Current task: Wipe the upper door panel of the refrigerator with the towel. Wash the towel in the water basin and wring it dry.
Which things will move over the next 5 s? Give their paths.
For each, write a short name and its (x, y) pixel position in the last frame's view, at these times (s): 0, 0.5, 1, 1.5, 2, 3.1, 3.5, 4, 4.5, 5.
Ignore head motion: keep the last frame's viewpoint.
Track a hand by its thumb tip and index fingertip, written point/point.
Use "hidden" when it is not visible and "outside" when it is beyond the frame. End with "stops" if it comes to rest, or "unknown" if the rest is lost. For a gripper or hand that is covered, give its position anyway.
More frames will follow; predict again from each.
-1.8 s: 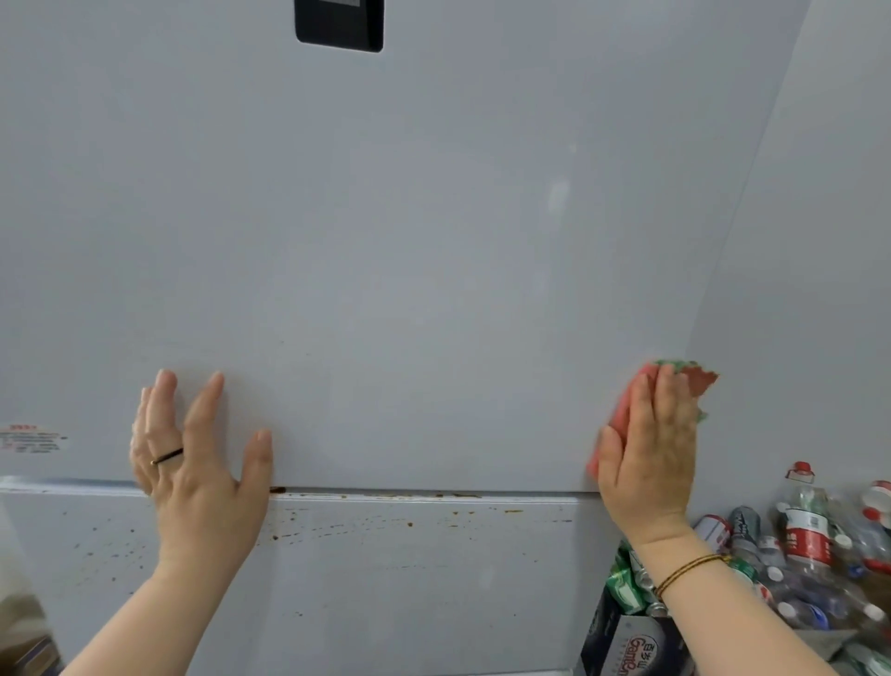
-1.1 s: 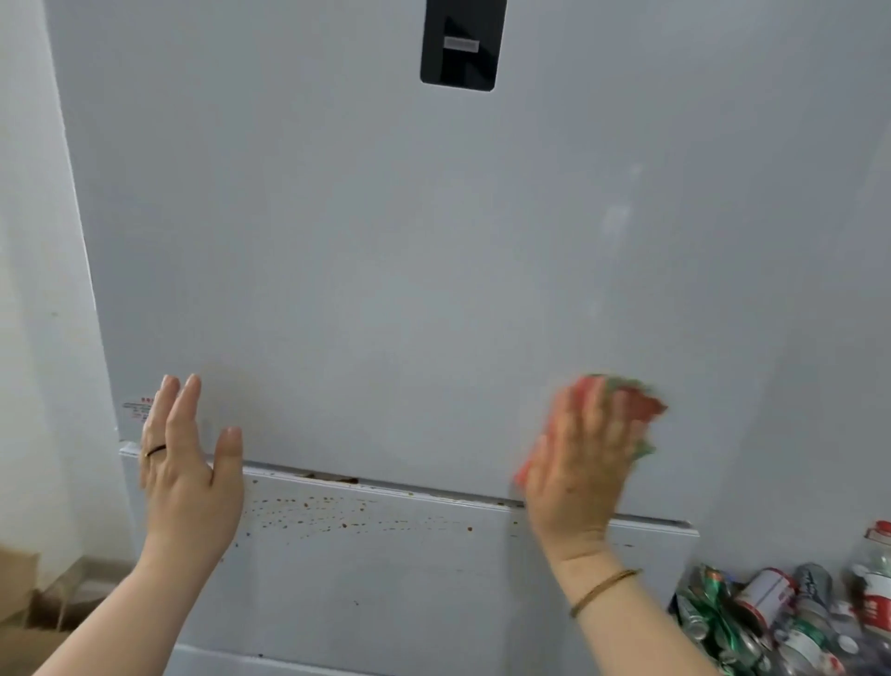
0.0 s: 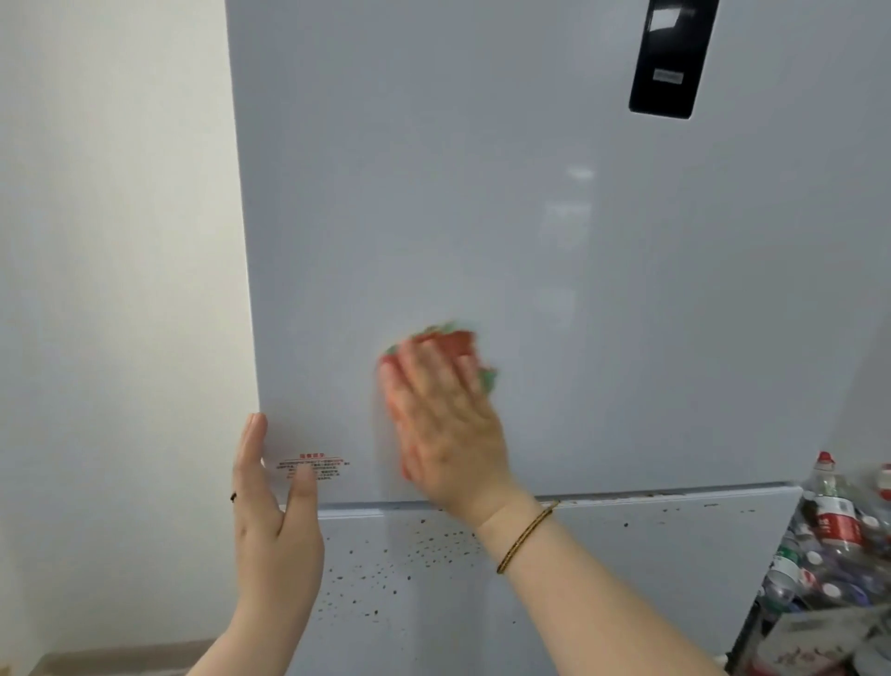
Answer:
pink and green towel: (436, 387) (420, 366) (411, 284) (438, 342) (555, 443) outside outside hidden hidden hidden
left hand: (303, 461)/(262, 400) (266, 402)/(245, 345) (271, 402)/(246, 344) (263, 403)/(244, 347) (264, 426)/(263, 387) outside unknown
right hand: (406, 399)/(389, 337) (399, 390)/(369, 330) (375, 296)/(376, 228) (402, 341)/(425, 286) (509, 448)/(547, 396) outside outside unknown

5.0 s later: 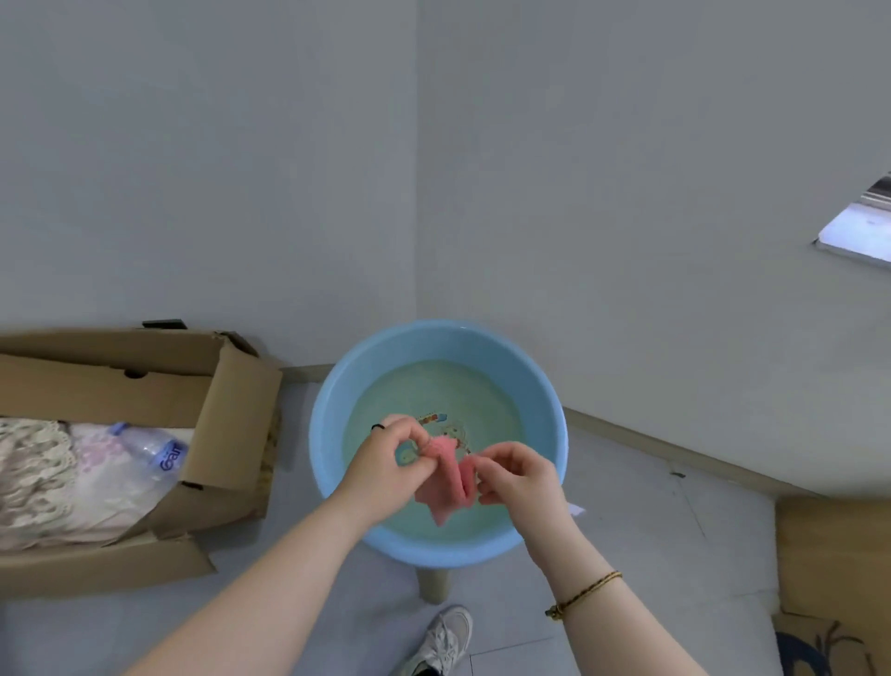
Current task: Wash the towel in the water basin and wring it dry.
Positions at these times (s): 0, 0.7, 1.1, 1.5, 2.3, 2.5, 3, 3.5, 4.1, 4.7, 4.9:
pink and green towel: (445, 478) (444, 433) (433, 433) (429, 435) (427, 421) (430, 429) (439, 429) (422, 452) (433, 405) (430, 434) (437, 441)
left hand: (437, 456)/(429, 459) (424, 415)/(410, 395) (420, 429)/(413, 404) (413, 429)/(427, 411) (419, 397)/(423, 403) (426, 384)/(434, 402) (435, 392)/(435, 404) (403, 432)/(403, 429) (433, 387)/(437, 385) (439, 457)/(434, 443) (430, 434)/(427, 441)
right hand: (472, 463)/(476, 468) (481, 421)/(495, 404) (424, 490)/(429, 454) (449, 431)/(464, 431) (422, 398)/(424, 408) (442, 385)/(440, 401) (463, 417)/(455, 433) (445, 453)/(448, 453) (416, 428)/(447, 398) (441, 426)/(441, 426) (437, 444)/(437, 433)

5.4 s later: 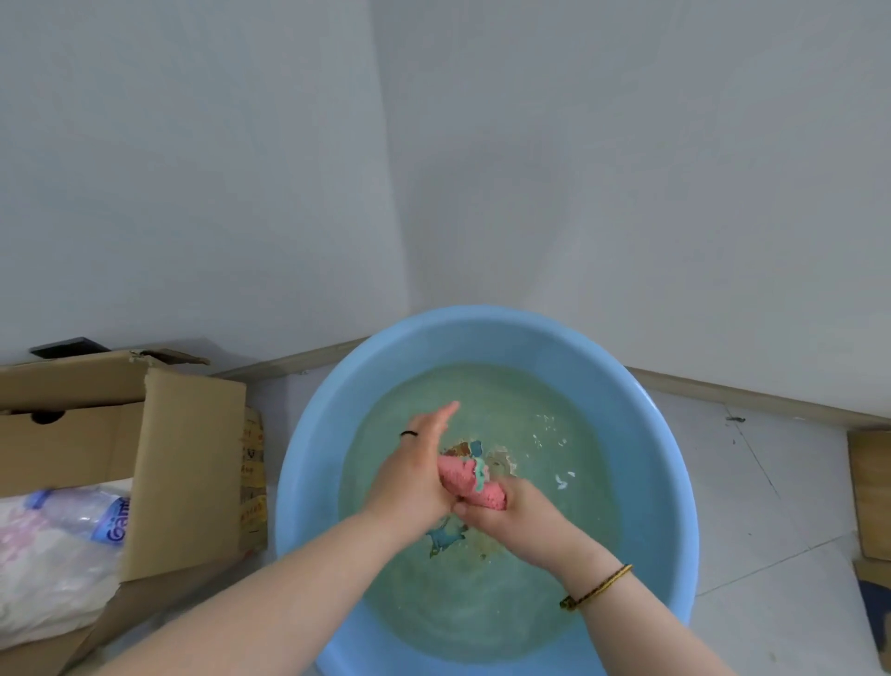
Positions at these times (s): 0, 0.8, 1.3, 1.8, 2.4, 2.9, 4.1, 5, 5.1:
pink and green towel: (469, 481) (469, 532) (458, 535) (453, 512) (480, 478) (532, 453) hidden hidden hidden
left hand: (457, 476)/(462, 407) (510, 548)/(503, 552) (441, 506)/(446, 509) (462, 480)/(472, 477) (472, 449)/(485, 448) (502, 435)/(511, 438) unknown
right hand: (449, 501)/(467, 510) (491, 458)/(478, 464) (432, 572)/(461, 574) (412, 535)/(459, 562) (441, 525)/(454, 498) (545, 452)/(536, 460) unknown

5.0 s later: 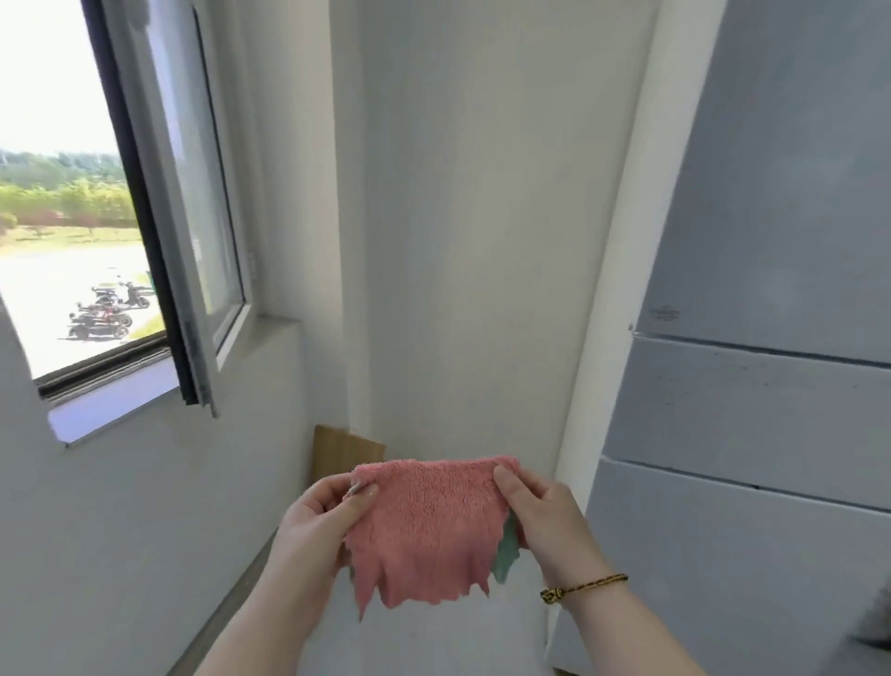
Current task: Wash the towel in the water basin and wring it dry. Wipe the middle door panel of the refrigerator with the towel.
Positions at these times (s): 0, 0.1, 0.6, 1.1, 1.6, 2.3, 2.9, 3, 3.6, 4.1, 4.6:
pink and green towel: (432, 530) (525, 525) (819, 474) (813, 403) (816, 350) (847, 316) (791, 361) (829, 363) (717, 357) (719, 352) outside
middle refrigerator door: (773, 422) (773, 422) (773, 422) (773, 422) (767, 429) (788, 438) (805, 443) (804, 443) (795, 442) (793, 443) (790, 457)
left hand: (384, 490)/(379, 486) (485, 480)/(481, 474) (788, 441)/(812, 441) (796, 381)/(835, 392) (653, 338)/(633, 331) (650, 351)/(660, 357) (665, 361)/(683, 361) (665, 361)/(682, 362) (660, 363)/(672, 364) (686, 359)/(659, 341) (749, 370)/(722, 381)
right hand: (489, 468)/(475, 492) (568, 466)/(562, 491) (804, 433)/(798, 429) (789, 387)/(793, 375) (820, 337)/(821, 327) (841, 318)/(835, 326) (774, 368)/(755, 362) (811, 368)/(793, 364) (715, 368)/(692, 358) (707, 360)/(688, 355) outside/(885, 380)

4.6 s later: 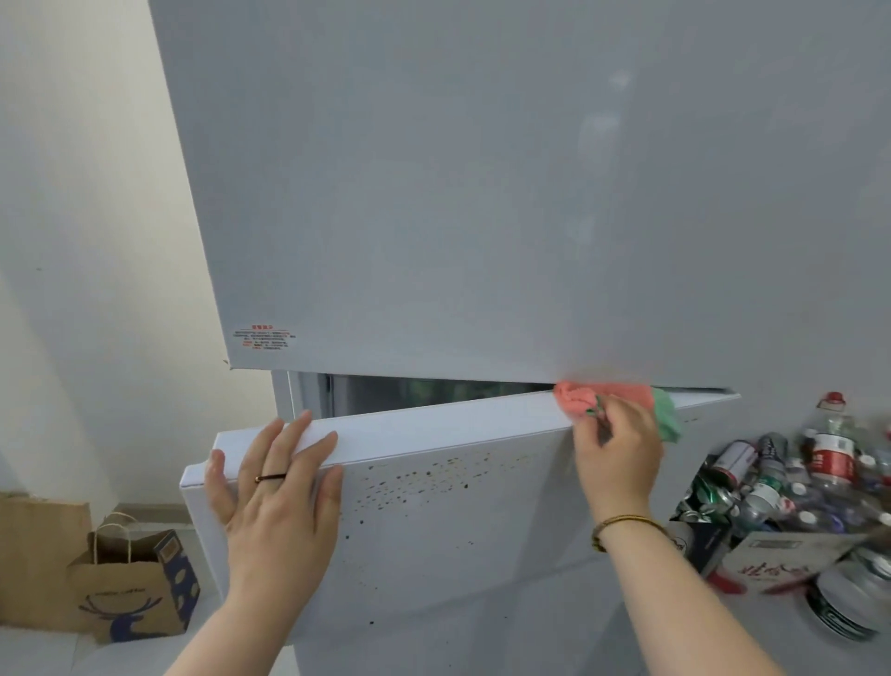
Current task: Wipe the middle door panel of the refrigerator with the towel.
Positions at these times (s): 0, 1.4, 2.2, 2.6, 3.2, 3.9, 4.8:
pink and green towel: (615, 406) (628, 405) (501, 417) (612, 407) (311, 431) (314, 424) (326, 397)
middle refrigerator door: (487, 518) (472, 528) (475, 520) (487, 523) (484, 511) (480, 503) (475, 488)
left hand: (341, 454)/(337, 458) (342, 459)/(332, 447) (340, 454)/(333, 445) (322, 466)/(321, 441) (196, 491)/(206, 450) (206, 470)/(214, 444) (221, 436)/(227, 417)
right hand: (583, 403)/(573, 415) (605, 411)/(591, 406) (470, 429)/(455, 416) (586, 408)/(582, 422) (251, 444)/(257, 439) (263, 444)/(266, 423) (276, 407)/(278, 398)

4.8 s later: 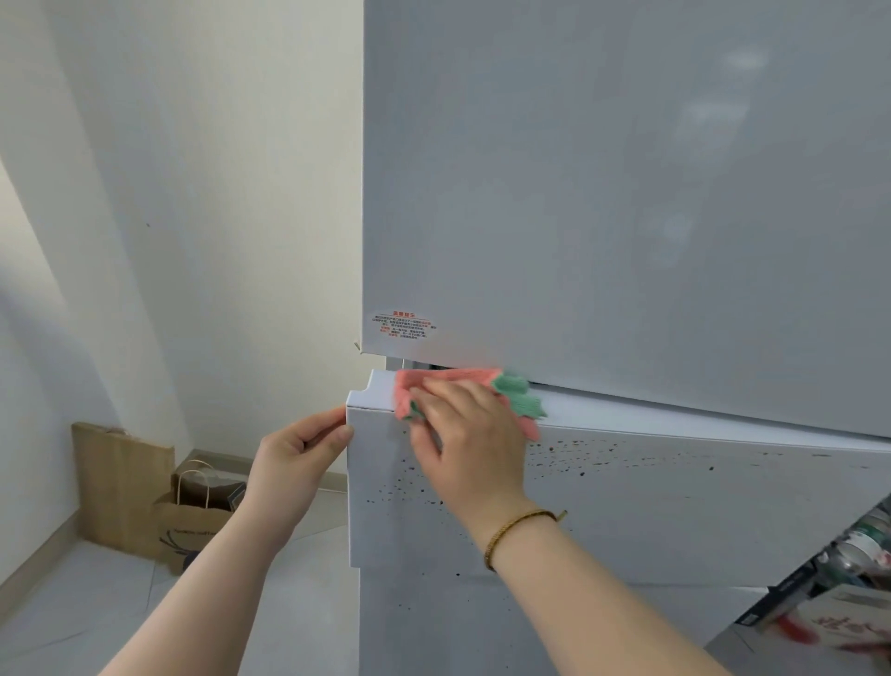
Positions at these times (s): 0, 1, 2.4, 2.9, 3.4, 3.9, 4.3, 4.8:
pink and green towel: (466, 397) (545, 435) (436, 405) (442, 422) (415, 454) (422, 481) (399, 460) (441, 419)
middle refrigerator door: (599, 512) (596, 489) (584, 483) stops
left hand: (351, 423)/(363, 405) (363, 383)/(370, 361) (347, 376)/(360, 350) (350, 371)/(367, 355) (351, 367)/(374, 353) (354, 373)/(370, 358) (358, 377)/(372, 356) (369, 390)/(367, 357)
right hand: (419, 403)/(413, 391) (552, 388)/(553, 395) (460, 429)/(439, 387) (476, 444)/(444, 399) (433, 478)/(403, 435) (445, 511)/(420, 488) (422, 486)/(393, 459) (475, 441)/(441, 397)

